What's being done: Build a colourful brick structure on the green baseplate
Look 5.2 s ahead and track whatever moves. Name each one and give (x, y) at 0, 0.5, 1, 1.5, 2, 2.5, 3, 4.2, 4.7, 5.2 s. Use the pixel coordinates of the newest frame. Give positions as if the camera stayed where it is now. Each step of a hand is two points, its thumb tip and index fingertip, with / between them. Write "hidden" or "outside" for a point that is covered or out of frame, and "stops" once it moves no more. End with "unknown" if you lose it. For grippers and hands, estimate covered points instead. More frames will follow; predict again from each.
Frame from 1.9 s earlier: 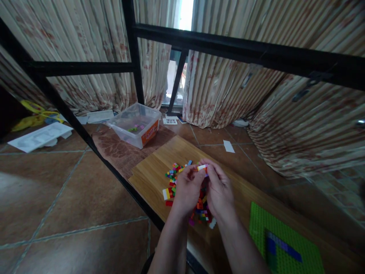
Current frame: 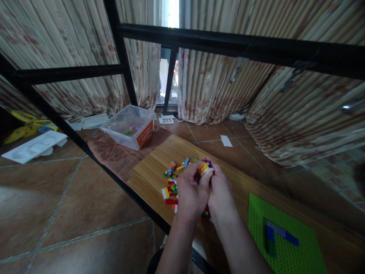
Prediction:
purple, white and orange brick cluster: (208, 167) (210, 167) (201, 165) (204, 179) (204, 179) (205, 175) (196, 173) hidden hidden hidden
long yellow brick: (204, 167) (202, 168) (200, 167) (197, 166) (199, 166) (185, 162) (173, 163) (271, 217) (324, 247) (303, 251)
left hand: (209, 172)/(211, 164) (211, 170)/(209, 165) (202, 168)/(206, 167) (196, 166)/(196, 162) (202, 172)/(203, 161) (187, 163)/(184, 158) (167, 161)/(172, 161) (275, 207)/(269, 210) (296, 226)/(286, 219) (276, 222)/(280, 219)
right hand: (209, 159)/(207, 159) (212, 160)/(210, 162) (205, 161)/(203, 163) (205, 160)/(203, 163) (200, 160)/(201, 168) (201, 160)/(199, 167) (193, 173)/(192, 174) (269, 224)/(266, 209) (324, 252)/(315, 240) (307, 256)/(297, 248)

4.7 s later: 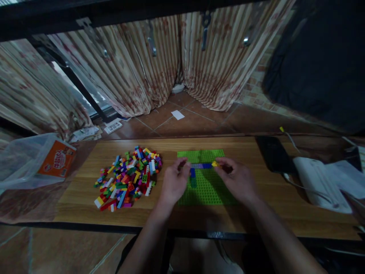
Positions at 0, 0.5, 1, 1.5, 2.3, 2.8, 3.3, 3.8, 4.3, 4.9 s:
long yellow brick: (214, 164) (207, 174) (199, 184) (199, 185) stops
left hand: (191, 163)/(190, 161) (190, 166)/(193, 162) (190, 181)/(192, 174) (195, 184)/(192, 175) (195, 184)/(192, 176) (192, 180)/(193, 175) (195, 185)/(192, 174) (194, 186)/(192, 175) (194, 185)/(192, 174) (188, 176)/(192, 174)
right hand: (215, 167)/(213, 162) (211, 176)/(206, 174) (204, 186)/(199, 185) (203, 186)/(199, 186) (203, 187)/(200, 186) (212, 183)/(208, 181) (208, 182)/(206, 186) (208, 182)/(205, 186) (207, 182)/(206, 186) (222, 162)/(222, 164)

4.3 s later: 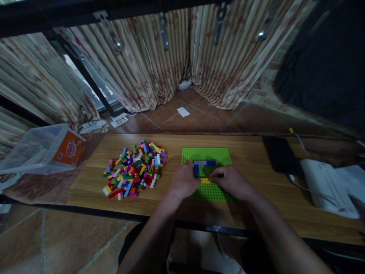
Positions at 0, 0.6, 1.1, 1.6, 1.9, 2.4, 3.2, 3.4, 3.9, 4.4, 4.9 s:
left hand: (197, 180)/(195, 169) (192, 171)/(196, 169) (188, 164)/(191, 160) (194, 166)/(194, 162) (194, 166)/(194, 163) (188, 157)/(195, 156) (177, 157)/(185, 158) (165, 153)/(172, 152) (118, 149)/(122, 150) (71, 164)/(79, 163) (62, 169)/(69, 169)
right hand: (210, 178)/(209, 182) (226, 159)/(226, 161) (235, 151)/(237, 154) (237, 150)/(239, 152) (236, 149)/(239, 152) (218, 157)/(221, 157) (186, 168)/(189, 169) (187, 167)/(191, 166) (218, 141)/(220, 142) (138, 164)/(134, 160) (139, 162)/(136, 160)

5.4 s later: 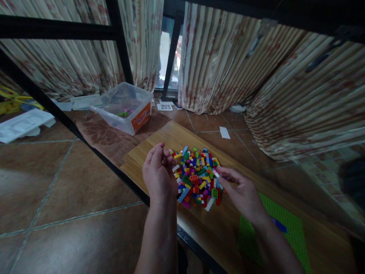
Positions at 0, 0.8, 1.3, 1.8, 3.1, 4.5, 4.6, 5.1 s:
yellow, orange and blue brick cluster: hidden hidden hidden hidden (213, 169) (204, 174) (206, 172) hidden
dark green brick: hidden hidden hidden hidden (210, 177) (180, 153) (178, 152) (165, 151)
left hand: (165, 145)/(164, 145) (164, 146)/(162, 146) (182, 148)/(181, 148) (193, 153)/(194, 154) (215, 161)/(218, 175) (188, 153)/(181, 149) (186, 153)/(179, 149) (167, 155)/(165, 147)
right hand: (219, 178)/(216, 171) (201, 177)/(196, 170) (208, 169)/(204, 170) (197, 181)/(194, 172) (221, 161)/(205, 157) (200, 173)/(194, 165) (200, 172)/(195, 164) (191, 180)/(184, 175)

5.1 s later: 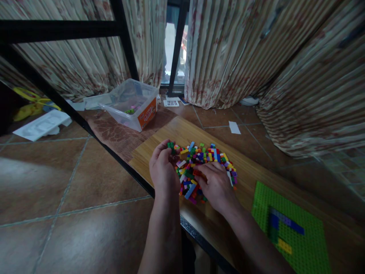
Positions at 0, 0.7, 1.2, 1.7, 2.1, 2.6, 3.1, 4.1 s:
dark green brick: (171, 146) (192, 162) (212, 177) hidden hidden hidden hidden (194, 167)
small orange brick: hidden (221, 161) (229, 162) (216, 173) hidden hidden hidden hidden
left hand: (172, 150)/(170, 142) (222, 157)/(218, 177) (224, 162)/(219, 176) (205, 167)/(202, 177) (199, 171)/(196, 174) (176, 146)/(177, 152) (170, 145)/(171, 150) (198, 146)/(201, 157)
right hand: (197, 175)/(190, 171) (220, 166)/(223, 157) (231, 165)/(234, 156) (215, 172)/(211, 168) (207, 158)/(204, 152) (210, 164)/(205, 160) (195, 160)/(190, 157) (199, 160)/(195, 154)

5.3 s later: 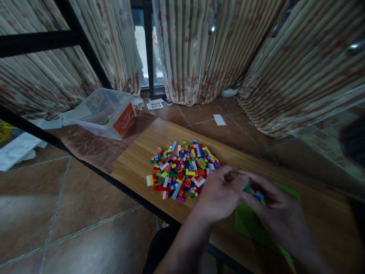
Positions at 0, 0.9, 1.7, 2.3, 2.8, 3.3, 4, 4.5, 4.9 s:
dark green brick: (247, 186) (292, 221) (280, 222) (279, 223) (277, 221) (276, 221) (282, 222) (287, 211) (297, 213)
left hand: (250, 177)/(252, 180) (272, 198)/(267, 194) (272, 194)/(266, 192) (269, 207)/(266, 200) (274, 216)/(268, 205) (273, 216)/(266, 202) (278, 206)/(266, 197) (290, 185)/(287, 194) (300, 193)/(291, 198)
right hand: (239, 193)/(237, 173) (293, 228)/(284, 212) (285, 228)/(278, 215) (283, 228)/(277, 224) (282, 226)/(276, 225) (278, 225)/(274, 222) (287, 227)/(282, 218) (298, 221)/(291, 207) (298, 217)/(289, 210)

